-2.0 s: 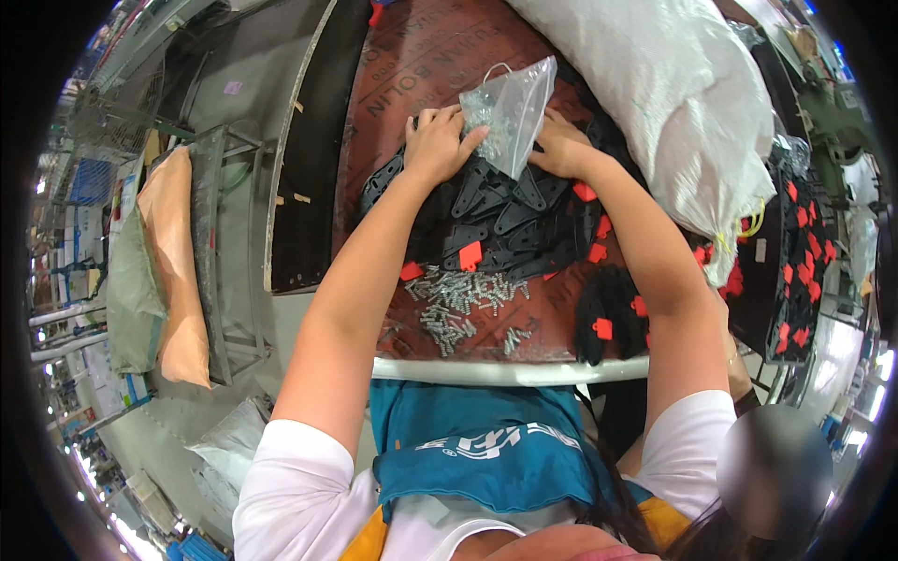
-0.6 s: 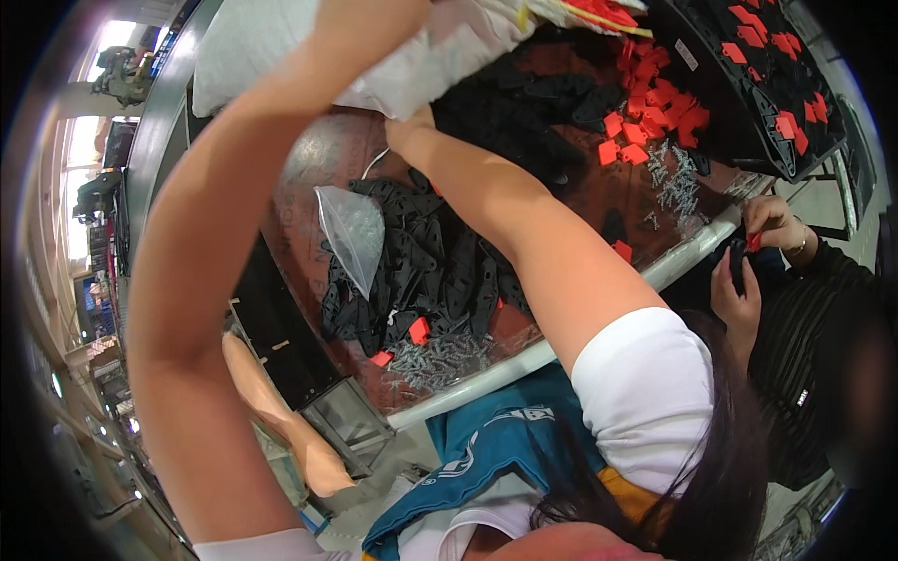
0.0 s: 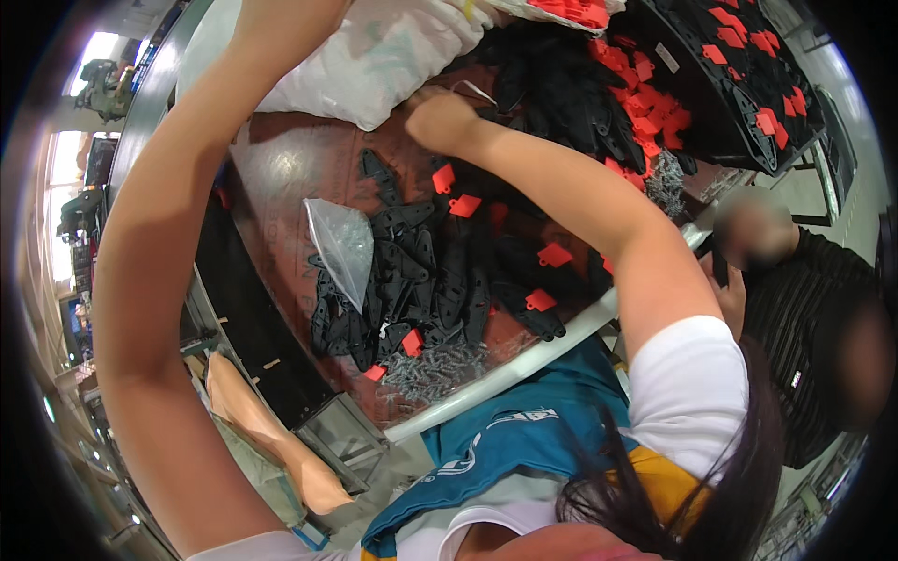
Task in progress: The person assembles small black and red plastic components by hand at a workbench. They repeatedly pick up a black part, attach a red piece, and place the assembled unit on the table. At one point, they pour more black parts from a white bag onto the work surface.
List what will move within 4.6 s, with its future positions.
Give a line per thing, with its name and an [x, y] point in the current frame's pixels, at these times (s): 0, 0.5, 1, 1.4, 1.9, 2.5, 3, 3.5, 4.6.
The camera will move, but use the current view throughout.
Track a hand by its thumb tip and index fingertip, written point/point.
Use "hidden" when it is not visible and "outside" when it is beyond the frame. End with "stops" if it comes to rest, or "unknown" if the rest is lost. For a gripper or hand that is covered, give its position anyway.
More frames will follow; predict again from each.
large white woven sack: [372, 56] [362, 66] [354, 65] [379, 42] [360, 19] [353, 24] [354, 11] outside [375, 6]
pile of black plastic plates: [554, 98] [545, 100] [544, 85] [556, 148] [567, 147] stops
white string: [474, 90] [472, 83] [490, 91] [508, 99] [518, 82] stops
left hand: outside outside outside [332, 38]/[349, 17] [346, 51]/[362, 30] [358, 82]/[365, 64] [347, 90]/[361, 72] [356, 92]/[381, 74] [342, 84]/[364, 68]
right hand: [414, 121]/[412, 108] [335, 87]/[328, 65] [451, 72]/[445, 62] [514, 72]/[514, 73] [573, 23]/[575, 27] [599, 17]/[606, 36] [607, 8]/[603, 25] [566, 28]/[545, 15] [600, 15]/[596, 26]

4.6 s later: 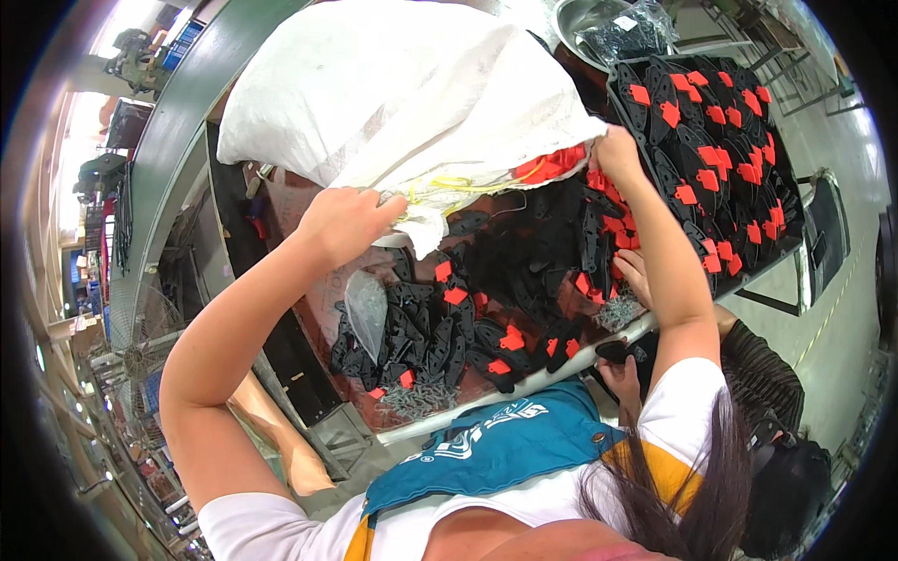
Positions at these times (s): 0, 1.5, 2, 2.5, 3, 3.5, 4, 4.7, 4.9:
large white woven sack: [400, 109] [356, 126] [361, 125] [374, 123] [397, 121] [376, 124] [391, 105] [407, 115] [412, 120]
pile of black plastic plates: [540, 252] [540, 185] [539, 196] [528, 213] [519, 244] [515, 229] [512, 224] [526, 222] [528, 228]
left hand: [372, 221]/[389, 208] [230, 103]/[228, 99] [238, 104]/[235, 99] [254, 90]/[258, 86] [285, 57]/[301, 48] [372, 10]/[362, 10] [306, 30]/[309, 16] [335, 55]/[346, 41] [381, 72]/[380, 52]
right hand: [595, 133]/[590, 142] [487, 117]/[484, 93] [487, 154]/[469, 125] [514, 123]/[515, 100] [482, 202]/[477, 180] [530, 122]/[536, 102] [461, 174]/[472, 158] [555, 153]/[563, 155] [567, 158]/[575, 165]

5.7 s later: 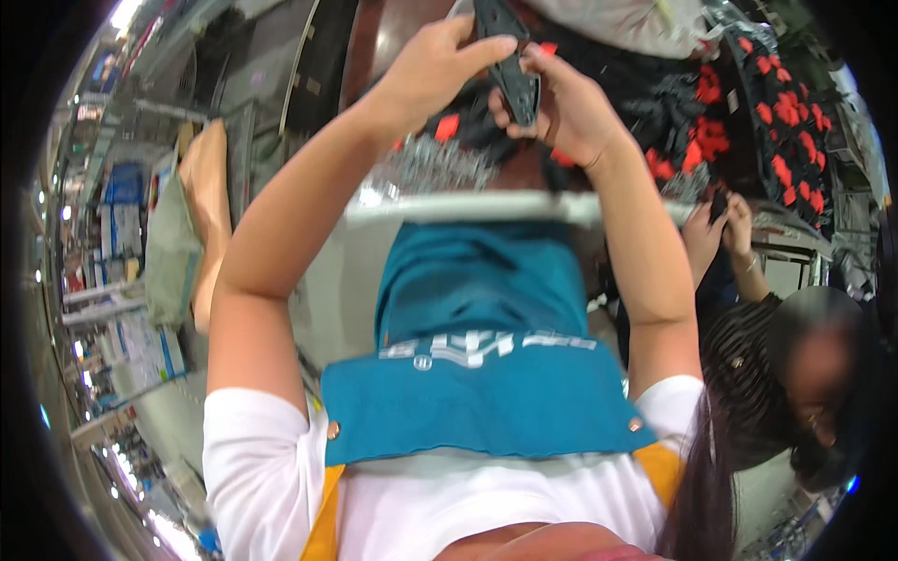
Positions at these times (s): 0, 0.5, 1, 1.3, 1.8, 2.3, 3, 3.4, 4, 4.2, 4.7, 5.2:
black triangular plastic plate: [508, 59] [379, 202] [438, 224] [433, 228] [438, 206] [447, 199] [432, 196] [412, 174] [427, 173] [430, 175] [433, 177] [441, 183]
small red plastic tab: [446, 128] [446, 128] [446, 128] [446, 128] [446, 128] [446, 128] [446, 128] [456, 126] [455, 160] [461, 160] [462, 165] [461, 178]
left hand: [510, 44]/[507, 46] [370, 195]/[378, 180] [433, 222]/[439, 215] [428, 225]/[434, 221] [435, 199]/[438, 194] [445, 200]/[451, 192] [430, 201]/[426, 186] [406, 170]/[410, 166] [425, 172]/[427, 164] [428, 174]/[429, 165] [431, 177]/[432, 166] [443, 189]/[443, 173]
right hand: [536, 50]/[510, 73] [622, 132]/[614, 141] [499, 174]/[502, 168] [475, 178]/[480, 175] [476, 180]/[483, 174] [465, 201]/[462, 192] [446, 190]/[450, 186] [453, 132]/[455, 117] [461, 158]/[462, 151] [466, 160]/[470, 153] [468, 168]/[473, 158] [467, 182]/[474, 172]

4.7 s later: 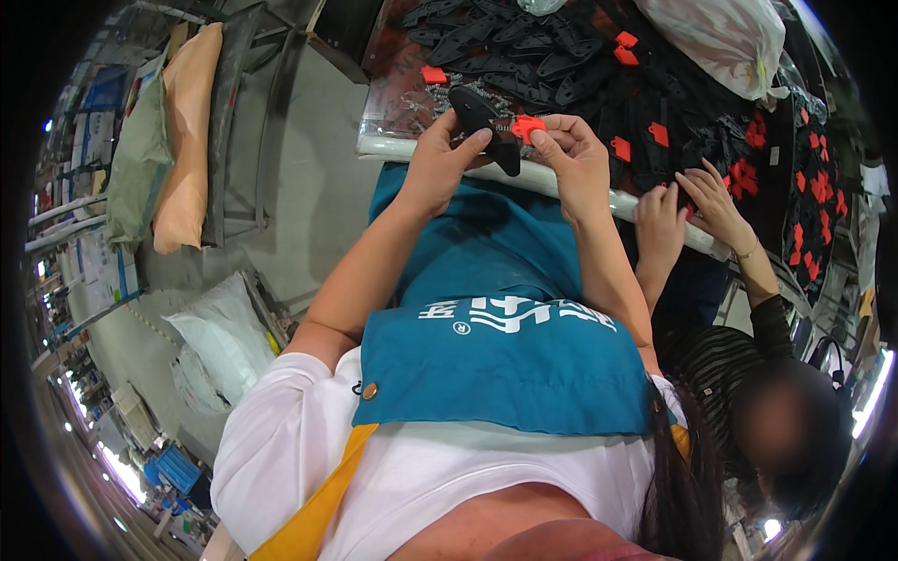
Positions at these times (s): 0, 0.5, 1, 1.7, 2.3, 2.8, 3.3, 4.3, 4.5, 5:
black triangular plastic plate: [487, 129] [496, 140] [505, 144] [501, 149] [512, 165] [526, 155] [661, 133] stops
small red plastic tab: [528, 128] [524, 142] [534, 143] [529, 150] [519, 161] [538, 157] [666, 121] stops
small red plastic tab: [434, 74] [434, 74] [434, 74] [434, 74] [434, 74] [434, 74] [434, 74] [445, 131] [450, 114] [455, 116]
left hand: [487, 130]/[487, 116] [498, 147]/[499, 128] [505, 151]/[508, 136] [502, 157]/[506, 140] [506, 169]/[516, 147] [514, 152]/[532, 155] [438, 104]/[438, 96] [456, 138]/[448, 127] [464, 105]/[450, 85] [468, 57]/[462, 46]
right hand: [534, 133]/[538, 123] [530, 148]/[537, 139] [535, 151]/[544, 145] [530, 161]/[538, 152] [522, 168]/[532, 158] [524, 179]/[546, 143] [643, 121]/[678, 114] [506, 132]/[497, 123] [512, 127]/[509, 122] [518, 128]/[518, 121]

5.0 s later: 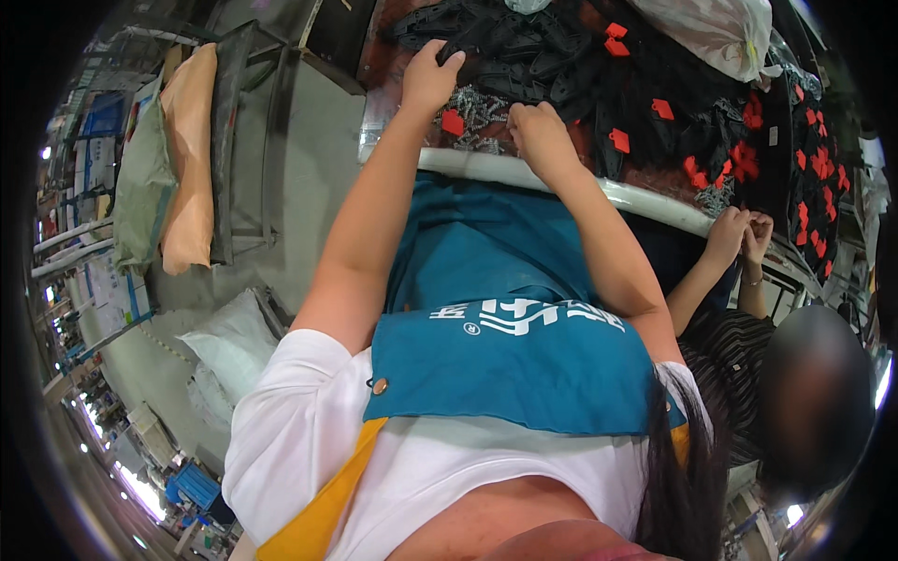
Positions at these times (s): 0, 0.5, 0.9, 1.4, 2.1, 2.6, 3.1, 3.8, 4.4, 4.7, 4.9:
small red plastic tab: [453, 122] [453, 122] [453, 122] [453, 122] [456, 118] [510, 135] [513, 136] [516, 148] [521, 167] [529, 139] [542, 150]
black triangular plastic plate: [455, 48] [491, 150] [497, 149] [463, 160] [415, 140] [468, 135] [474, 137] [483, 147] [508, 161] [514, 140] [528, 154]
left hand: [461, 61]/[455, 51] [481, 133]/[494, 114] [494, 138]/[501, 110] [462, 155]/[439, 116] [414, 138]/[408, 124] [466, 133]/[462, 117] [471, 134]/[467, 118] [482, 153]/[485, 124] [498, 164]/[501, 140] [511, 143]/[507, 131] [527, 150]/[522, 143]
right hand: [516, 128]/[515, 122] [512, 132]/[508, 123] [515, 142]/[511, 139] [519, 137]/[519, 130] [454, 127]/[459, 103] [512, 138]/[508, 125] [516, 140]/[509, 124] [516, 157]/[511, 138] [526, 170]/[522, 148] [520, 160]/[538, 129] [535, 174]/[554, 139]

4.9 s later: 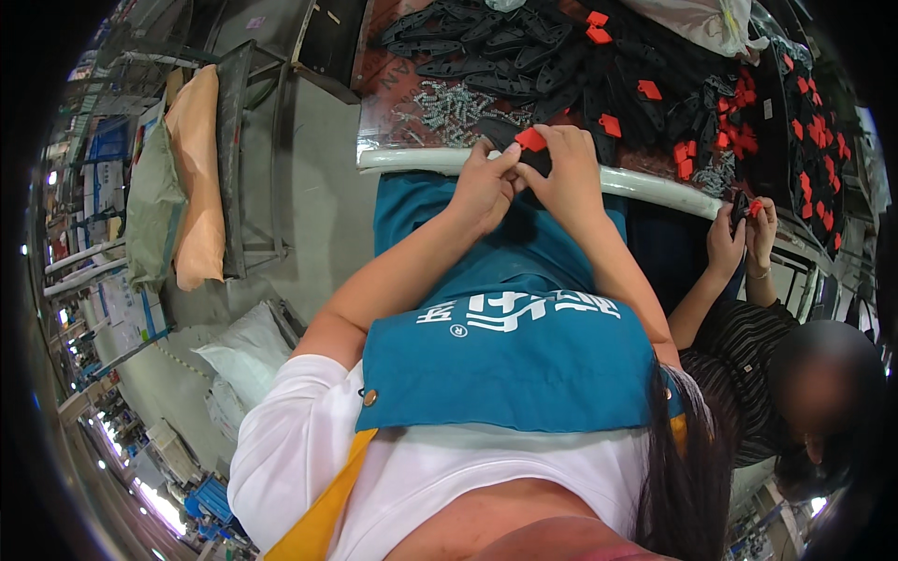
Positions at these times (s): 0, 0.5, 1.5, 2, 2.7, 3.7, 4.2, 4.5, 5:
small red plastic tab: [530, 139] [613, 115] stops
black triangular plastic plate: [516, 144] [604, 130] stops
black triangular plastic plate: hidden [507, 84] [438, 131] [478, 129] [481, 118] [483, 129] [492, 131] [479, 142] [418, 134]
left hand: [516, 141]/[512, 135] [509, 101]/[510, 77] [438, 126]/[439, 119] [487, 127]/[482, 122] [464, 117]/[467, 96] [464, 124]/[476, 114] [483, 127]/[484, 117] [470, 147]/[463, 135] [408, 133]/[405, 120]
right hand: [526, 164]/[541, 128] [599, 126]/[624, 111] [497, 121]/[497, 114] [504, 111]/[501, 131] [500, 114]/[508, 111] [523, 118]/[517, 110] [510, 135]/[508, 132] [492, 146]/[495, 144] [512, 66]/[509, 61]

